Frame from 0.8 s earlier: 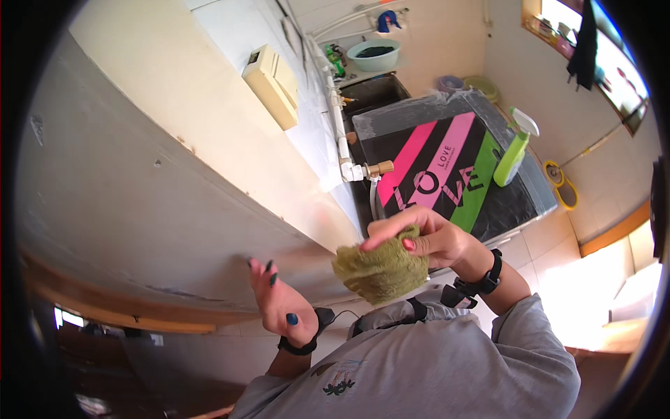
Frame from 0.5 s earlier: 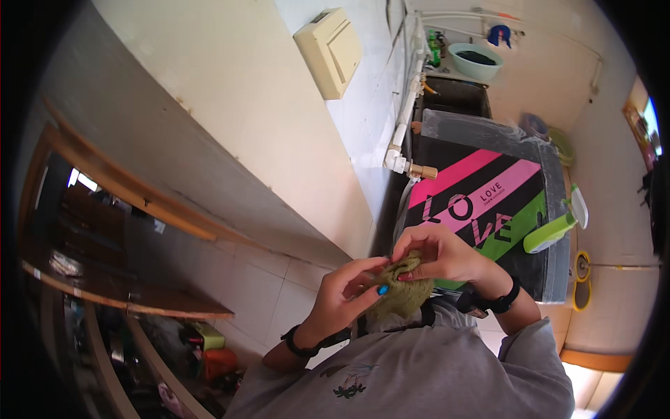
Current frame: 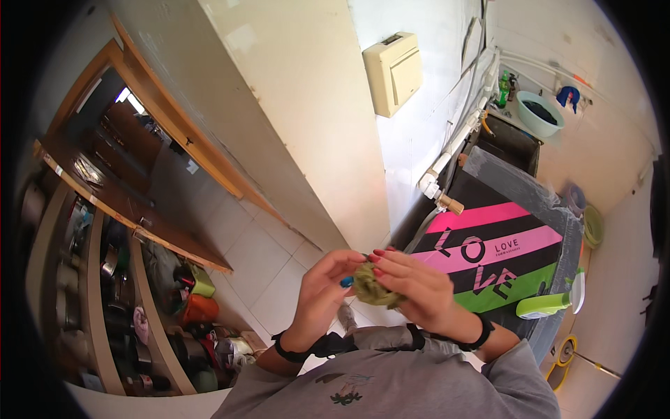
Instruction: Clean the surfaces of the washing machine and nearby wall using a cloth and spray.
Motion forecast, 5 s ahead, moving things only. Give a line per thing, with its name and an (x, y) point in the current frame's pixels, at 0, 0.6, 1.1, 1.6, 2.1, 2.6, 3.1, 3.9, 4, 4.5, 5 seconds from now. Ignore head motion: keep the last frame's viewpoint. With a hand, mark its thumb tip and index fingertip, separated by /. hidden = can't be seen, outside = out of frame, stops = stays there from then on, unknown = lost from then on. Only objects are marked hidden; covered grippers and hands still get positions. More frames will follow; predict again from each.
olive green cloth: (375, 285) (340, 191) outside outside (361, 112) (384, 239) (388, 233) (373, 234) (342, 205) (373, 251) (335, 13)
left hand: (345, 282)/(356, 256) (323, 219)/(323, 236) (329, 219)/(323, 227) (330, 225)/(321, 231) (318, 222)/(312, 229) (294, 223)/(294, 197) (234, 222)/(239, 176) (236, 201)/(262, 190) (243, 204)/(265, 187) (291, 211)/(309, 223) (298, 210)/(322, 227)
right hand: (397, 285)/(386, 264) (351, 192)/(339, 190) unknown

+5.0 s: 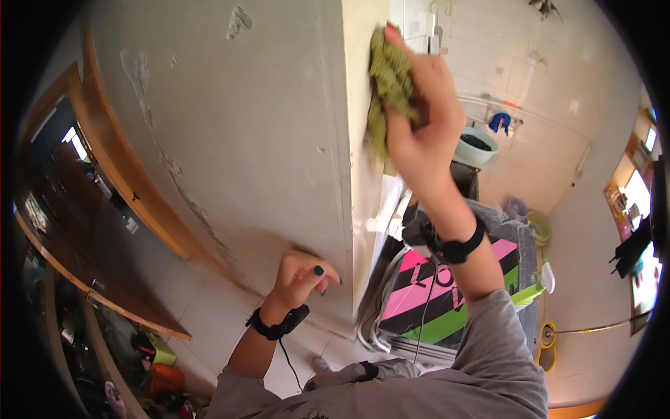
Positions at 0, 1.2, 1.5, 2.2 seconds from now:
olive green cloth: (387, 89) (350, 302) (355, 320) outside
left hand: (320, 268)/(333, 281) (299, 267)/(327, 280) (349, 367)/(356, 370) outside
right hand: (395, 99)/(390, 41) (366, 310)/(352, 311) (370, 322)/(355, 326) outside/(504, 411)

